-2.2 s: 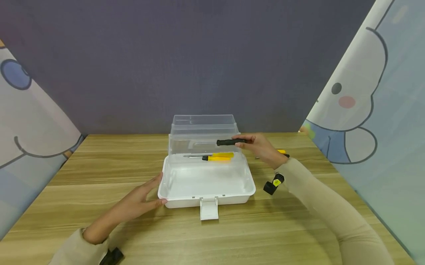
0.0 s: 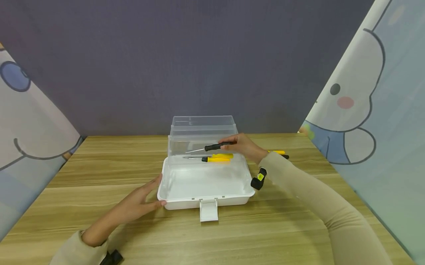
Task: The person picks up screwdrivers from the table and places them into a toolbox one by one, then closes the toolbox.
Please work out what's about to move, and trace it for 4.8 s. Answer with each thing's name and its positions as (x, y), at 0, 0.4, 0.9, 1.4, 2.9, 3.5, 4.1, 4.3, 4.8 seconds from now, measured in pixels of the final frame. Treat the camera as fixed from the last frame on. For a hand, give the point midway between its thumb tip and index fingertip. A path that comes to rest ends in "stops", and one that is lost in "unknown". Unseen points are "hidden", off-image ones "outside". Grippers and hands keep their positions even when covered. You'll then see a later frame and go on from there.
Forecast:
right hand: (219, 146) (219, 147) (219, 149) (219, 152) (219, 152) (220, 152) (225, 150) (227, 150) (231, 150)

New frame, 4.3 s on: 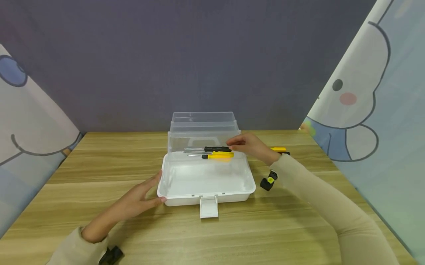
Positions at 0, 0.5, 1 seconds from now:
right hand: (227, 147) (232, 147) (240, 148)

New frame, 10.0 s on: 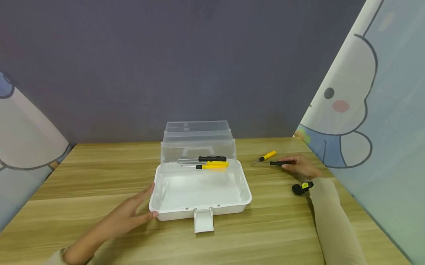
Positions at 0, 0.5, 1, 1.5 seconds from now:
black-handled screwdriver: (274, 163) (274, 160) (271, 158) (267, 154)
right hand: (284, 165) (283, 162) (280, 159) (276, 156)

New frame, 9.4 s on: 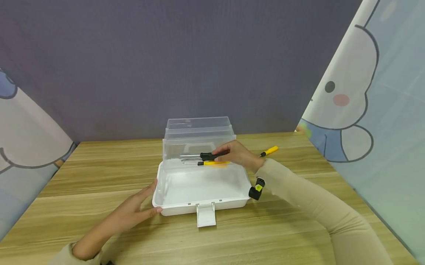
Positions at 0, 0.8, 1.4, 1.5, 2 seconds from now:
right hand: (212, 159) (216, 156) (221, 154) (222, 154) (230, 151)

